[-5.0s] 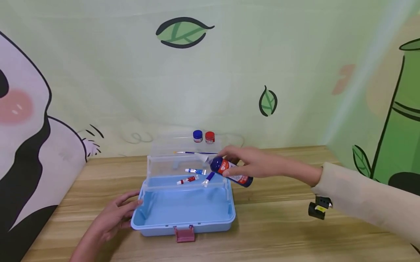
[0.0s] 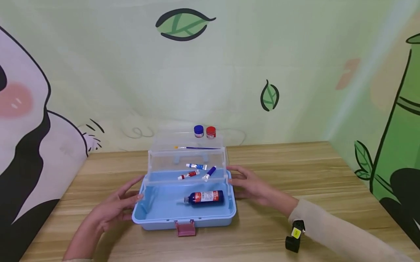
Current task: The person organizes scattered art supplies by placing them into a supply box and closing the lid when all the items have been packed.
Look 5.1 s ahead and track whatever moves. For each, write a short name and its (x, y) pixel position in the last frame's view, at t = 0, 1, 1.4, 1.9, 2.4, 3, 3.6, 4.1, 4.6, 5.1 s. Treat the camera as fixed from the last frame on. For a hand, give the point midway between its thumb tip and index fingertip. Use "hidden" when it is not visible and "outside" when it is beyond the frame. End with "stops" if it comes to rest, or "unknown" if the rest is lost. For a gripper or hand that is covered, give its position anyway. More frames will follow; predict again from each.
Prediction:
blue supply box with clear lid: (186, 192) (200, 192) (219, 191) (237, 190) (245, 186) (239, 176) stops
left hand: (146, 180) (161, 180) (179, 179) (194, 174) (200, 175) (197, 167) (193, 162) stops
right hand: (223, 171) (237, 171) (254, 171) (270, 171) (276, 171) (271, 165) (274, 160) (272, 157) (271, 164) (278, 153)

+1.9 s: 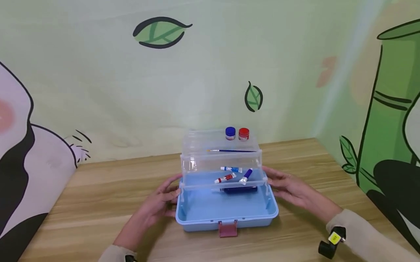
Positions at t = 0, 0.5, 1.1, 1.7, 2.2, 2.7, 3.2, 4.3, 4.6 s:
blue supply box with clear lid: (225, 192) (233, 187) (227, 178) (226, 178) (227, 179) (227, 179) (227, 176) stops
left hand: (183, 178) (188, 179) (186, 171) (182, 166) (184, 168) (184, 170) (185, 167) stops
right hand: (258, 170) (265, 171) (259, 165) (262, 159) (260, 157) (259, 164) (263, 153) (220, 202) (221, 185)

